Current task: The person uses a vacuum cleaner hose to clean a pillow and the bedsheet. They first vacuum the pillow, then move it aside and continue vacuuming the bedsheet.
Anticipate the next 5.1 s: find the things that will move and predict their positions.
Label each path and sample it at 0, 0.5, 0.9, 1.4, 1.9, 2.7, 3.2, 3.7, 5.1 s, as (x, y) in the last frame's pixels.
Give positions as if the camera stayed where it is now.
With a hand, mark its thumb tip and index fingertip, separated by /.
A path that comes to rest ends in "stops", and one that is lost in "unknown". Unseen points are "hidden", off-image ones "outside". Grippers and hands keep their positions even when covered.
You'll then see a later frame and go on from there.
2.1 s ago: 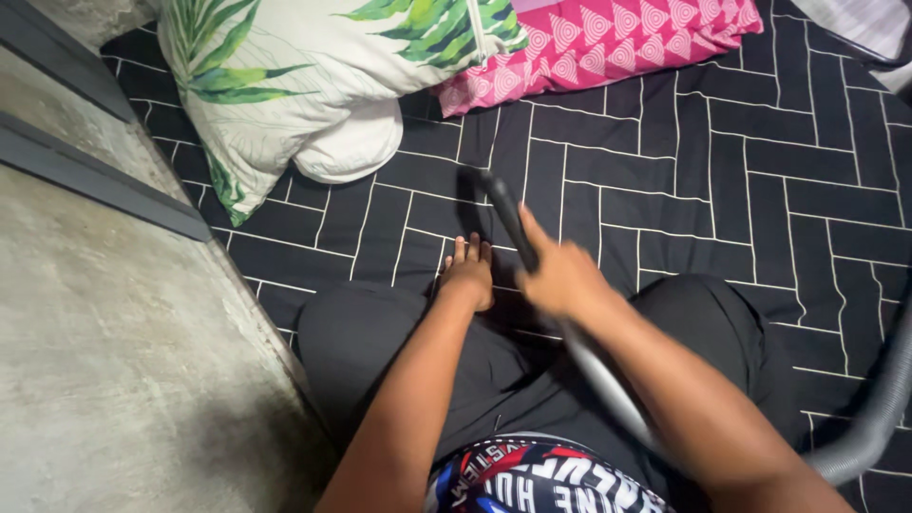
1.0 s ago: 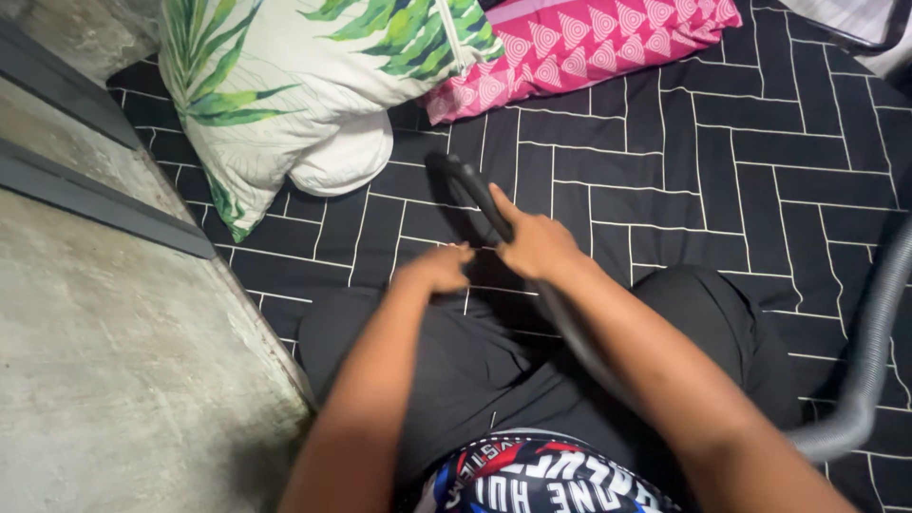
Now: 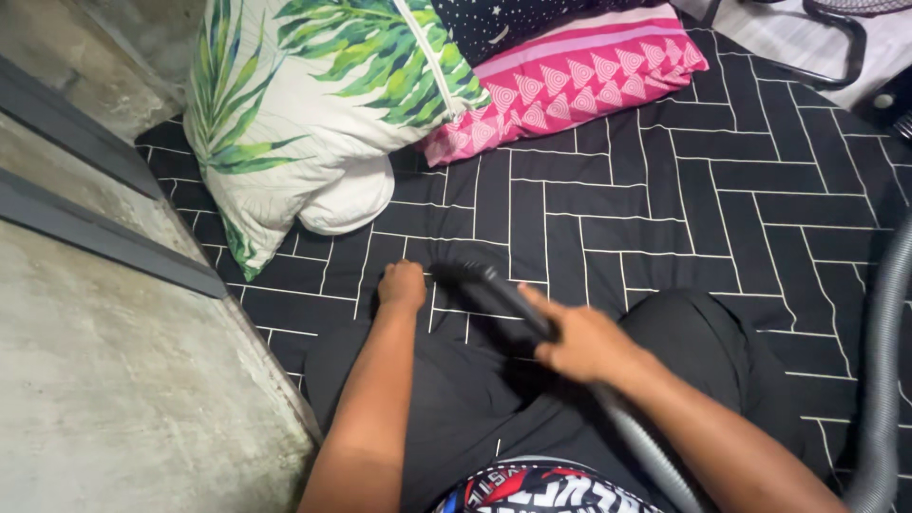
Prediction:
grey vacuum hose with black nozzle: (636, 436) (645, 434) (665, 437) (683, 413) (662, 412) (625, 336) (581, 321) (593, 322) (613, 304)
left hand: (416, 281)/(416, 274) (412, 280)/(415, 280) (425, 290)/(414, 282) (423, 288)/(414, 281) (427, 290)/(416, 281) (421, 305)/(447, 268) (430, 312)/(455, 267) stops
right hand: (543, 349)/(526, 278) (563, 340)/(553, 269) (573, 349)/(561, 275) (614, 323)/(623, 263) (592, 316)/(601, 257) (559, 255)/(571, 217) (518, 242)/(533, 217) (515, 259)/(522, 240) (554, 223)/(570, 210)

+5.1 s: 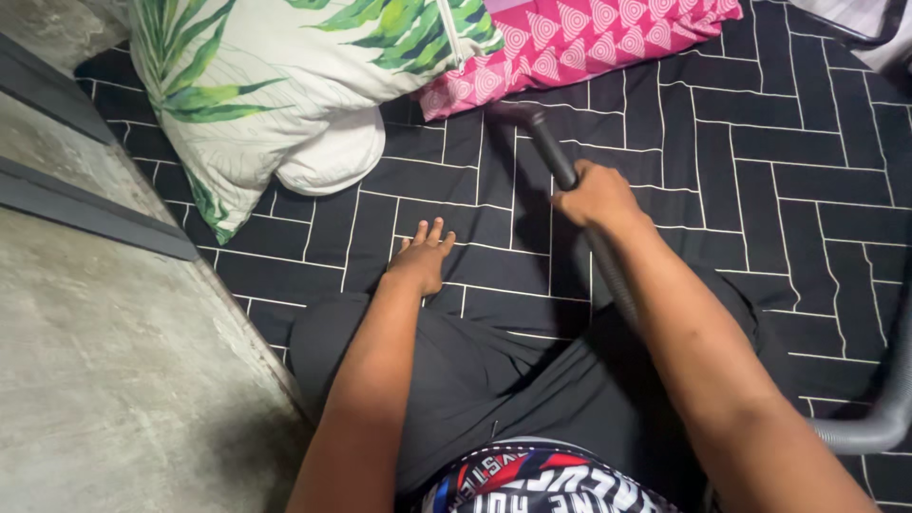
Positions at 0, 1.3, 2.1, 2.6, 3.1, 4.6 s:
grey vacuum hose with black nozzle: (617, 282) (642, 342) (640, 334) (620, 341) (592, 314) (631, 418)
left hand: (421, 275)/(452, 232) (422, 276)/(452, 233) (421, 275)/(451, 232) (420, 276)/(451, 233) (421, 279)/(453, 236) (472, 306)/(473, 264)
right hand: (561, 193)/(578, 178) (568, 255)/(583, 237) (574, 247)/(592, 227) (539, 266)/(550, 244) (514, 246)/(523, 227) (543, 318)/(565, 289)

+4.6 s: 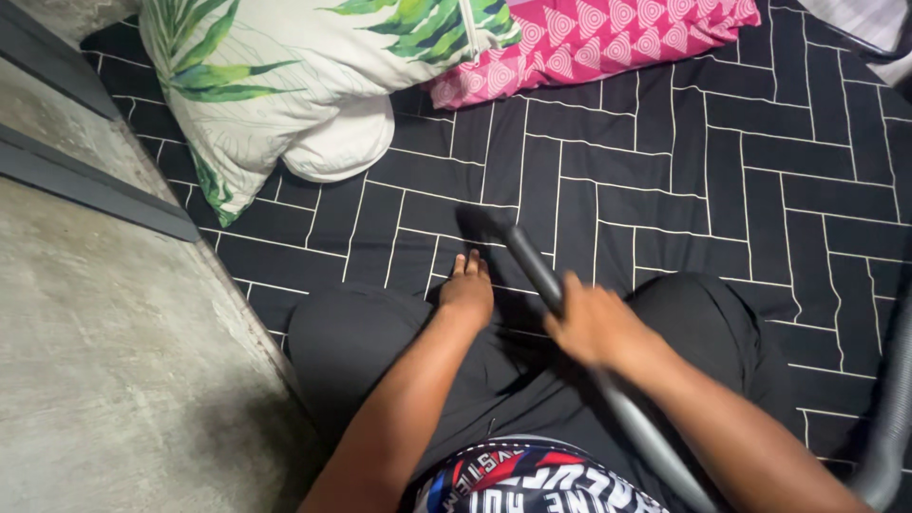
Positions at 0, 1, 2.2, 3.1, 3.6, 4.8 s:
grey vacuum hose with black nozzle: (634, 422) (575, 358) (421, 382) (451, 327) (401, 399) (471, 303)
left hand: (477, 302)/(480, 260) (479, 291)/(474, 253) (420, 285)/(399, 203) (446, 220)/(435, 142) (417, 298)/(416, 212) (492, 195)/(482, 121)
right hand: (551, 317)/(574, 290) (491, 249)/(518, 232) (537, 250)/(540, 210) (539, 256)/(543, 214) (543, 270)/(540, 208) (546, 275)/(549, 215)

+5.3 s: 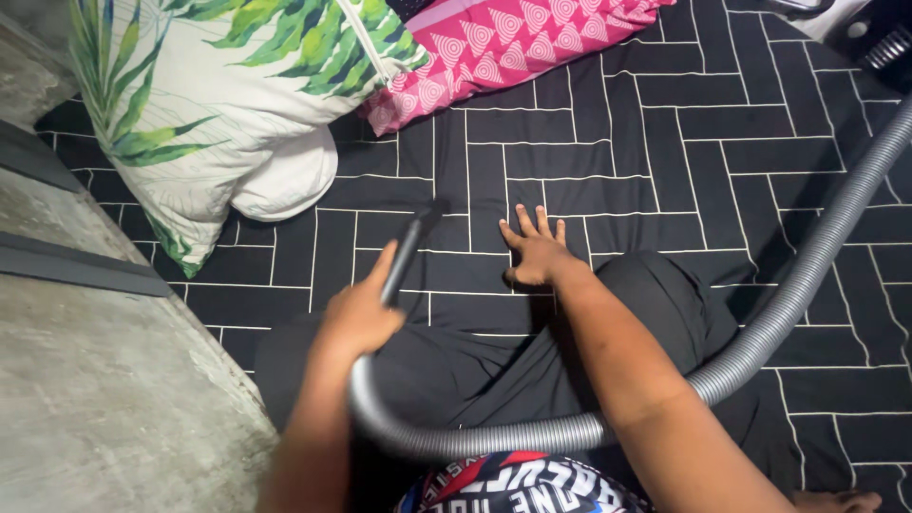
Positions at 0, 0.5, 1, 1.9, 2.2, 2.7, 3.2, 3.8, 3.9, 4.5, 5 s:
grey vacuum hose with black nozzle: (379, 422) (427, 350) (423, 381) (434, 374) (451, 340) (421, 395) (416, 379) (481, 349) (467, 343) (451, 371) (402, 403)
left hand: (390, 319)/(386, 239) (444, 236)/(438, 164) (442, 262)/(450, 193) (459, 248)/(469, 182) (476, 226)/(484, 156) (458, 278)/(479, 212) (453, 269)/(477, 199) (519, 213)/(540, 149) (511, 220)/(532, 156) (500, 252)/(523, 189) (433, 299)/(459, 230)
right hand: (507, 280)/(500, 223) (509, 280)/(514, 216) (512, 279)/(522, 212) (516, 280)/(519, 216) (519, 277)/(521, 220) (515, 276)/(515, 219) (541, 272)/(525, 218) (562, 255)/(566, 202) stops

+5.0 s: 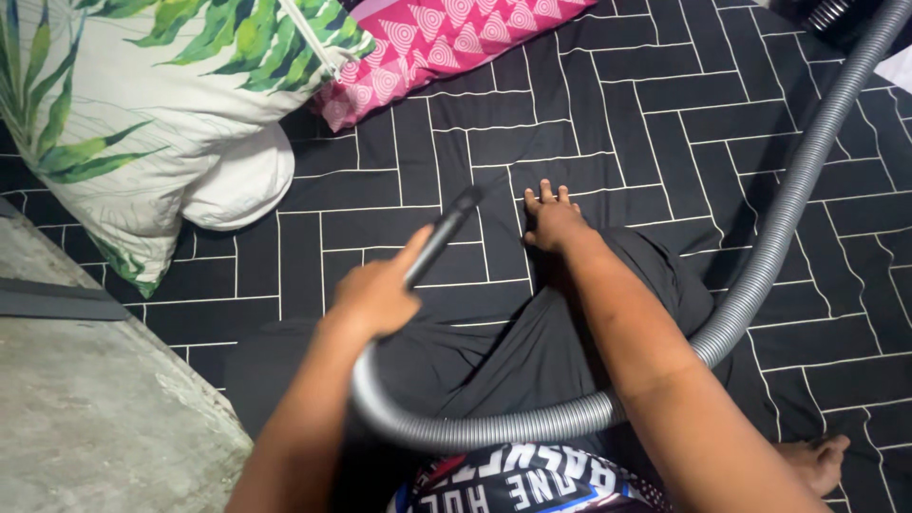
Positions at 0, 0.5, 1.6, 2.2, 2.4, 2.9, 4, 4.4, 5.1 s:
grey vacuum hose with black nozzle: (379, 410) (454, 339) (412, 352) (442, 325) (428, 340) (415, 385) (457, 326) (528, 315) (551, 291)
left hand: (402, 300)/(423, 226) (478, 201)/(493, 134) (433, 237)/(437, 165) (451, 197)/(448, 130) (443, 212)/(441, 143) (419, 255)/(417, 183) (462, 193)/(429, 143) (479, 202)/(486, 191) (454, 267)/(457, 238)
right hand: (528, 242)/(527, 189) (529, 242)/(527, 190) (527, 243)/(522, 193) (529, 243)/(526, 192) (527, 242)/(522, 192) (527, 243)/(526, 192) (486, 204)/(481, 185) (477, 199)/(512, 148) (490, 190)/(501, 120)

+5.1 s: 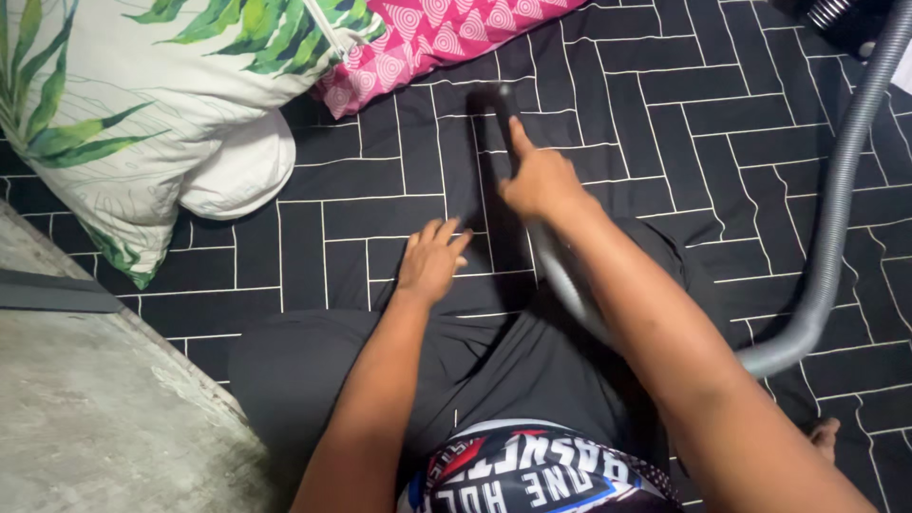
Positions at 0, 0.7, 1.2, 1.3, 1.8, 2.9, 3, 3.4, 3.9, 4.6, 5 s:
grey vacuum hose with black nozzle: (564, 288) (587, 306) (647, 415) (642, 407) (625, 329) (635, 356) (619, 295) (644, 356) (621, 261) (608, 270) (649, 392)
left hand: (464, 263)/(468, 233) (470, 273)/(470, 233) (473, 276)/(469, 234) (472, 276)/(468, 233) (472, 277)/(468, 235) (471, 277)/(467, 234) (472, 277)/(468, 235) (471, 277)/(467, 234) (472, 277)/(468, 233) (467, 281)/(466, 238) (438, 263)/(439, 245)
right hand: (506, 185)/(519, 114) (528, 204)/(537, 134) (578, 298)/(579, 221) (572, 293)/(576, 219) (575, 223)/(579, 153) (589, 246)/(599, 176) (585, 197)/(593, 128) (602, 247)/(616, 175) (589, 163)/(612, 95) (558, 170)/(570, 98) (586, 291)/(579, 208)

